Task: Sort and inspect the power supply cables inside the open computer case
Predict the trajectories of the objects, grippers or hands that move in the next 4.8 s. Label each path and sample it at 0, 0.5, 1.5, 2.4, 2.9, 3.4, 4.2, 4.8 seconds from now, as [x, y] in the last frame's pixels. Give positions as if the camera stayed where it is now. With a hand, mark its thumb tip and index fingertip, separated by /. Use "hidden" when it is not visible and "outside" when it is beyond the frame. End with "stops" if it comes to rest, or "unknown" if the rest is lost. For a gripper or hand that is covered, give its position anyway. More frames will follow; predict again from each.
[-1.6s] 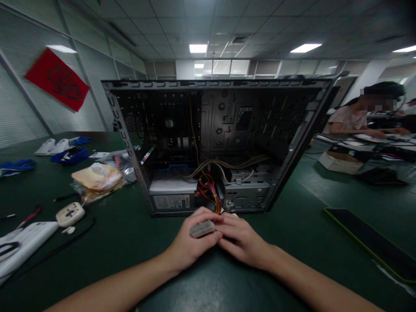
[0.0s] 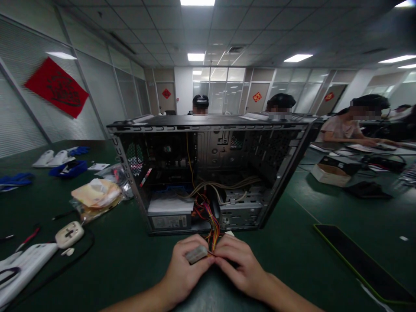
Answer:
multicolored power cable bundle with 24-pin connector: [209, 246] [205, 259] [199, 233] [169, 170] [170, 178] [172, 188] [219, 236] [210, 233]
left hand: [216, 258]/[211, 265] [219, 266]/[213, 266] [202, 242]/[205, 231] [202, 245]/[207, 254] [202, 248]/[205, 254] [183, 214]/[193, 212] [216, 258]/[223, 268] [207, 240]/[214, 248]
right hand: [217, 261]/[212, 265] [213, 267]/[206, 266] [200, 250]/[202, 258] [168, 173]/[175, 174] [166, 173]/[168, 175] [183, 195]/[187, 199] [217, 251]/[210, 245] [212, 244]/[208, 245]

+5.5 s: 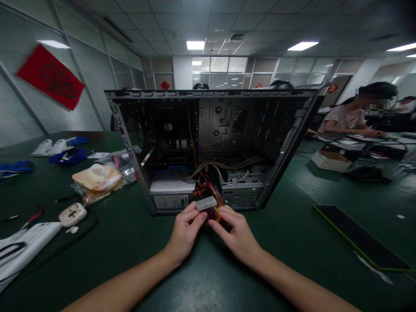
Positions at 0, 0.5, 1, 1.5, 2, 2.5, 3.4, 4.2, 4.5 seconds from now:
multicolored power cable bundle with 24-pin connector: [211, 208] [213, 214] [213, 222] [209, 218] [164, 152] [167, 149] [161, 153] [174, 180] [201, 213]
thin power cable with small white connectors: [213, 228] [213, 228] [213, 228] [213, 228] [213, 228] [213, 228] [213, 228] [213, 228] [215, 220]
left hand: [207, 213]/[215, 214] [212, 221]/[218, 221] [216, 235]/[219, 240] [208, 223]/[214, 220] [210, 223]/[218, 233] [211, 231]/[216, 240] [197, 213]/[200, 218] [157, 173]/[175, 172] [206, 228]/[210, 230]
right hand: [210, 221]/[208, 224] [210, 225]/[213, 231] [214, 238]/[206, 241] [214, 236]/[210, 239] [165, 156]/[173, 160] [169, 152]/[176, 155] [159, 149]/[168, 154] [226, 234]/[222, 227] [210, 241]/[214, 230]

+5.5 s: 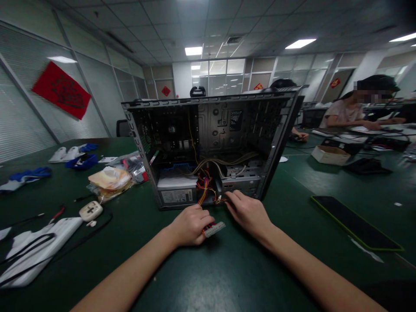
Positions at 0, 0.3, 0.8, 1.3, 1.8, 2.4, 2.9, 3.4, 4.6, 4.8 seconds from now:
multicolored power cable bundle with 24-pin connector: [208, 227] [208, 227] [210, 236] [213, 242] [213, 248] [213, 246] [202, 208] [205, 200] [209, 210] [208, 213]
thin power cable with small white connectors: [222, 200] [228, 196] [235, 182] [210, 167] [207, 170] [209, 171] [222, 177] stops
left hand: [210, 229]/[212, 226] [209, 229]/[211, 226] [218, 237]/[219, 237] [221, 245]/[220, 244] [219, 248]/[219, 246] [219, 249]/[219, 246] [208, 207]/[215, 223] [201, 199]/[207, 207] [200, 204]/[201, 216] [197, 207]/[201, 216]
right hand: [229, 202]/[226, 197] [230, 194]/[232, 197] [247, 186]/[248, 192] [215, 174]/[214, 171] [214, 189]/[203, 183] [216, 179]/[207, 173] [208, 214]/[205, 209] [205, 198]/[197, 209] [202, 220]/[203, 224] [202, 222]/[196, 220]

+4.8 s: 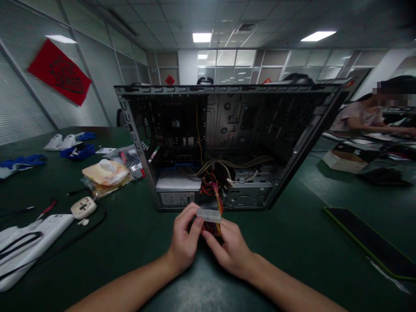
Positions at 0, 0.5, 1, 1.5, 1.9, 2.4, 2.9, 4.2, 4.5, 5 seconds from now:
multicolored power cable bundle with 24-pin connector: [212, 222] [199, 176] [170, 144] [174, 145] [210, 179] [210, 180] [188, 165] [221, 214] [219, 211] [219, 211]
left hand: [201, 217]/[204, 227] [199, 204]/[204, 218] [202, 206]/[205, 223] [202, 208]/[205, 226] [207, 212]/[209, 220] [203, 211]/[205, 211] [180, 179]/[193, 176] [225, 234]/[234, 226] [220, 224]/[229, 227] [215, 219]/[217, 232]
right hand: [205, 233]/[199, 230] [195, 182]/[195, 184] [168, 146]/[173, 150] [172, 146]/[178, 150] [171, 146]/[173, 151] [169, 143]/[172, 151] [215, 219]/[226, 225] [226, 221]/[229, 234] [227, 217]/[232, 232] [226, 218]/[221, 219]

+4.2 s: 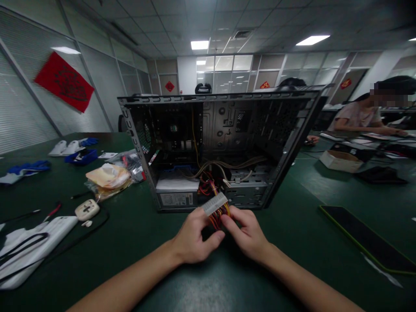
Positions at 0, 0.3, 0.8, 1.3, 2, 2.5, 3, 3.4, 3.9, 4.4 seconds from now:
left hand: [221, 231]/[230, 224] [216, 221]/[225, 225] [212, 217]/[214, 230] [210, 217]/[214, 219] [209, 218]/[209, 216] [218, 222]/[222, 227] [215, 220]/[217, 214] [217, 218]/[222, 208] [216, 218]/[220, 208] [217, 221]/[218, 213]
right hand: [221, 218]/[224, 231] [222, 215]/[228, 229] [222, 215]/[217, 217] [222, 217]/[217, 218] [220, 217]/[215, 219] [223, 214]/[217, 218] [220, 217]/[217, 222] [220, 216]/[217, 222] [220, 216]/[221, 226] [217, 220]/[215, 223]

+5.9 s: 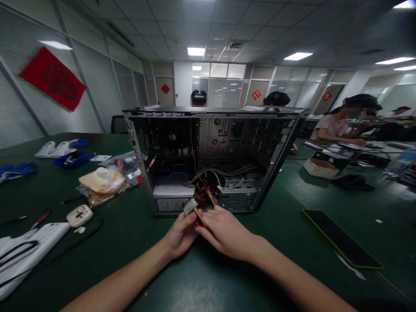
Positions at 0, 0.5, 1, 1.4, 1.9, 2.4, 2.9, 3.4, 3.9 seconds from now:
multicolored power cable bundle with 24-pin connector: [196, 211] [168, 162] [170, 156] stops
left hand: [195, 214]/[200, 213] [202, 223]/[210, 224] [203, 225]/[210, 228] [203, 226]/[210, 229] [204, 227]/[209, 230] stops
right hand: [197, 229]/[198, 228] [168, 168]/[174, 168] [171, 160]/[177, 161] [173, 158]/[178, 161] [172, 160]/[179, 162] [172, 161]/[178, 163] stops

